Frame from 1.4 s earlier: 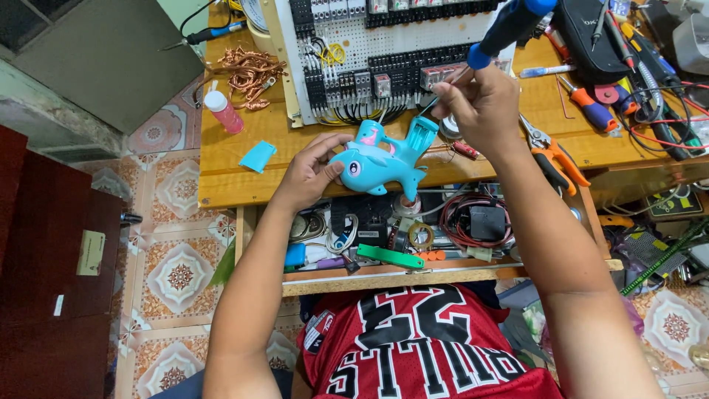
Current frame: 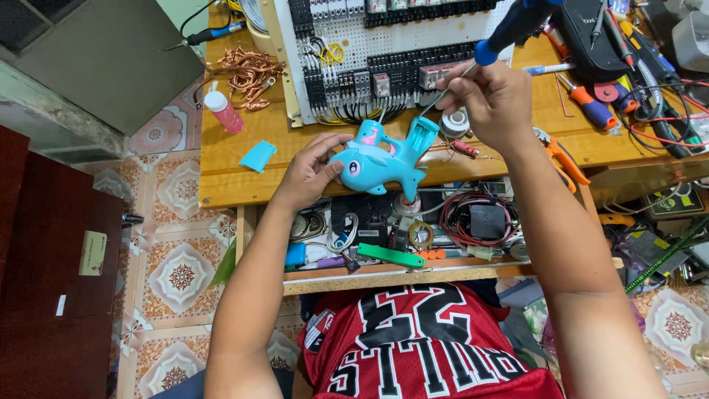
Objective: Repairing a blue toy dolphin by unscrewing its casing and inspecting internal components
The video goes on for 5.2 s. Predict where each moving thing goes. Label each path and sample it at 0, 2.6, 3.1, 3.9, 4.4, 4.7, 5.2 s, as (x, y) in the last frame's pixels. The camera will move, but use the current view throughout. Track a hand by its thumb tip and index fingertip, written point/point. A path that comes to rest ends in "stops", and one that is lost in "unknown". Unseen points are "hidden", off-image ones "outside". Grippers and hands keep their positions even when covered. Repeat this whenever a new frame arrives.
blue toy dolphin bubble gun: (380, 164) (381, 166) (381, 167) (384, 171) (367, 163) (346, 173) (344, 192)
blue and black screwdriver: (493, 45) hidden hidden (563, 85) (626, 102) (584, 118) (577, 121)
left hand: (343, 161)/(351, 137) (345, 160)/(350, 135) (345, 164)/(354, 139) (348, 167)/(357, 143) (321, 145)/(333, 132) (305, 142)/(313, 127) (315, 146)/(318, 134)

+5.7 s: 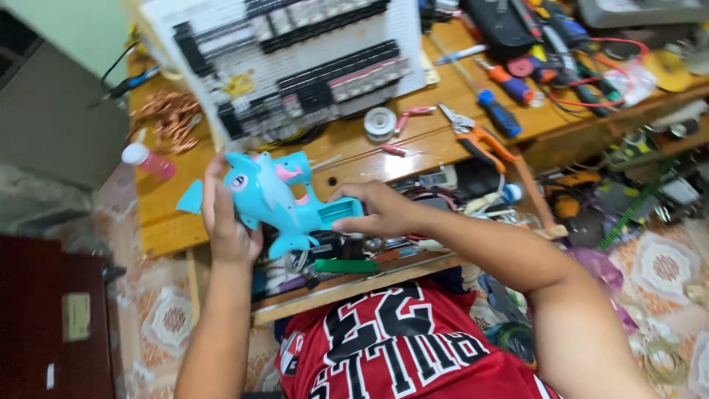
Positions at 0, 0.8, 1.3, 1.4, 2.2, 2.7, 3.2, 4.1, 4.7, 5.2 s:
blue toy dolphin bubble gun: (279, 203) (286, 184) (272, 183) (279, 185) (271, 186) (276, 184) (281, 185) (283, 188) (260, 184) (256, 185)
red AA battery: (393, 150) (395, 147) (382, 134) (378, 140) (351, 174) (349, 193) hidden hidden (313, 181) (310, 180)
left hand: (217, 187)/(226, 157) (271, 190)/(259, 178) (291, 201)/(253, 177) (292, 205)/(260, 178) (291, 203)/(245, 174) (303, 204)/(246, 175) (302, 204)/(253, 177) (309, 215)/(254, 176) (284, 202)/(227, 182) (282, 202)/(223, 184)
right hand: (334, 228)/(331, 207) (388, 153)/(387, 140) (380, 138)/(379, 126) (375, 146)/(373, 130) (351, 182)/(343, 163) (341, 198)/(334, 189) (317, 209)/(318, 206) (329, 202)/(323, 187) (431, 101)/(430, 91) (417, 106)/(405, 91)

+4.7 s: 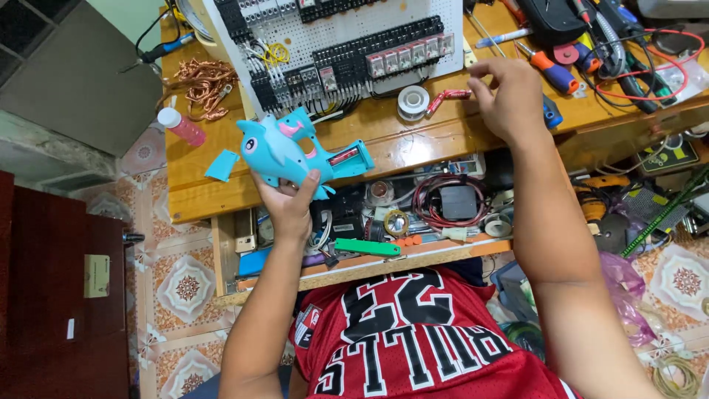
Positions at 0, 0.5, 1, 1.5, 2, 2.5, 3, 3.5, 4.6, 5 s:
blue toy dolphin bubble gun: (290, 155) (286, 155) (284, 153) (281, 154) (276, 152) (274, 153) (290, 153) (293, 153) (289, 156) (285, 159)
red AA battery: (343, 156) (341, 154) (342, 154) (336, 153) (316, 148) (327, 138) (345, 150) (348, 154) (348, 162) (346, 165)
red AA battery: (458, 94) (455, 78) (346, 161) (335, 163) (318, 154) (330, 142) (348, 154) (351, 160) (350, 167) (348, 170)
red AA battery: (435, 104) (435, 104) (435, 104) (435, 104) (434, 106) (441, 103) (358, 161) (353, 165) (352, 172) (349, 176)
left hand: (313, 174)/(257, 151) (311, 174)/(253, 152) (313, 171)/(261, 148) (313, 169)/(259, 150) (289, 173)/(275, 149) (303, 164)/(273, 152) (325, 171)/(286, 153) (321, 169)/(293, 153) (314, 186)/(298, 153) (306, 187)/(294, 159)
right hand: (471, 81)/(471, 70) (456, 85)/(447, 68) (349, 161)/(350, 152) (337, 170)/(337, 165) (442, 92)/(443, 94) (444, 109)/(445, 99) (365, 161)/(358, 154) (367, 154)/(362, 119) (358, 166)/(346, 145) (359, 170)/(347, 149)

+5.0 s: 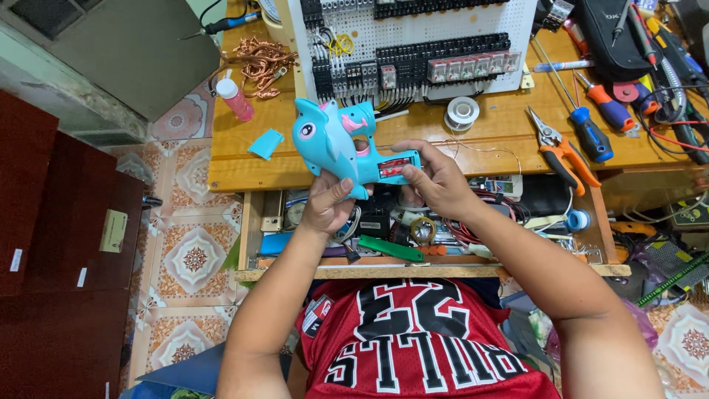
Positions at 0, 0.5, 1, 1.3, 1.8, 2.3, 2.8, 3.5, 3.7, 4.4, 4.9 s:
blue toy dolphin bubble gun: (338, 145) (341, 151) (341, 153) (341, 157) (340, 155) (341, 155) (345, 156) (363, 153) (364, 148) (361, 150) (359, 145)
red AA battery: (395, 162) (396, 163) (392, 167) (392, 168) (391, 168) (392, 167) (395, 165) (408, 157) (409, 153) stops
red AA battery: (395, 167) (396, 169) (391, 173) (393, 174) (392, 174) (393, 173) (397, 171) (410, 162) (409, 159) stops
red AA battery: (394, 173) (394, 175) (393, 179) (394, 180) (393, 178) (394, 179) (398, 176) (411, 168) (410, 164) stops
left hand: (355, 176)/(348, 146) (359, 173)/(348, 147) (361, 168)/(350, 150) (367, 167)/(358, 158) (364, 172)/(349, 146) (366, 170)/(356, 150) (367, 172)/(355, 147) (258, 152)/(247, 135) (271, 155)/(252, 128) (266, 168)/(264, 149) (276, 157)/(274, 132)
right hand: (406, 169)/(397, 147) (390, 173)/(393, 135) (398, 163)/(388, 152) (402, 157)/(391, 147) (403, 157)/(394, 146) (403, 157)/(392, 147) (405, 153)/(395, 145) (416, 143)/(407, 145) (412, 150)/(404, 141) (407, 171)/(405, 136) (405, 173)/(407, 132)

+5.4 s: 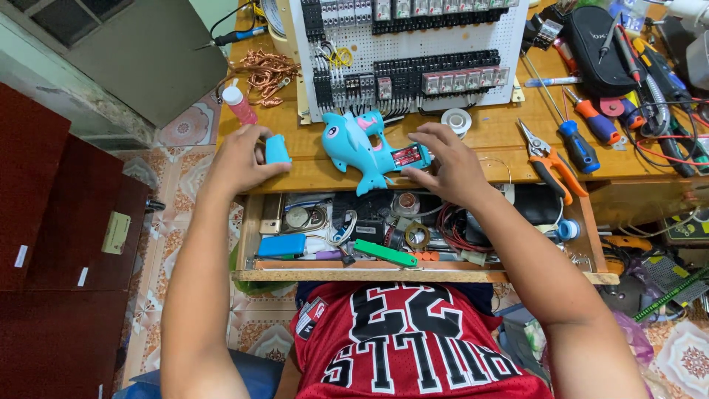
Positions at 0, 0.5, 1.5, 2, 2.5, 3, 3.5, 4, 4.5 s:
light blue battery cover: (276, 151) (382, 168) (413, 161) (422, 157) (414, 165) stops
left hand: (286, 168)/(268, 138) (409, 188)/(392, 156) (354, 173)/(316, 156) (384, 172)/(372, 138) (407, 180)/(397, 145) (408, 173)/(396, 149) stops
right hand: (408, 169)/(410, 136) (386, 203)/(386, 167) (421, 173)/(412, 147) (429, 168)/(421, 142) (420, 177)/(412, 154) (417, 173)/(412, 147) (417, 174)/(408, 149) (418, 171)/(411, 146) (414, 180)/(410, 149)

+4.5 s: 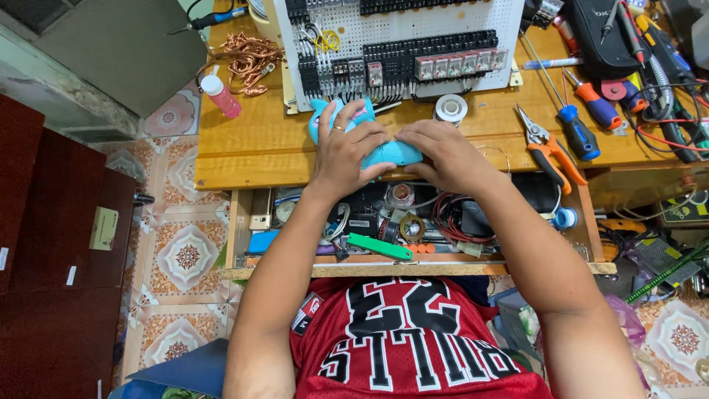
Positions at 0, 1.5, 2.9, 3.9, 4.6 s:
blue toy dolphin bubble gun: (351, 134) (297, 167) (275, 146) (286, 152) (306, 135)
light blue battery cover: (403, 153) (343, 206) (291, 195) (309, 198) (361, 160)
white spool of solder wire: (450, 110) (450, 110) (425, 122) (415, 121) (415, 121)
left hand: (398, 166)/(387, 140) (298, 189)/(289, 170) (269, 155)/(241, 134) (286, 162)/(260, 153) (318, 153)/(301, 159)
right hand: (403, 170)/(399, 138) (483, 166)/(490, 162) (424, 137)/(422, 112) (467, 101)/(470, 100) (366, 174)/(368, 172)

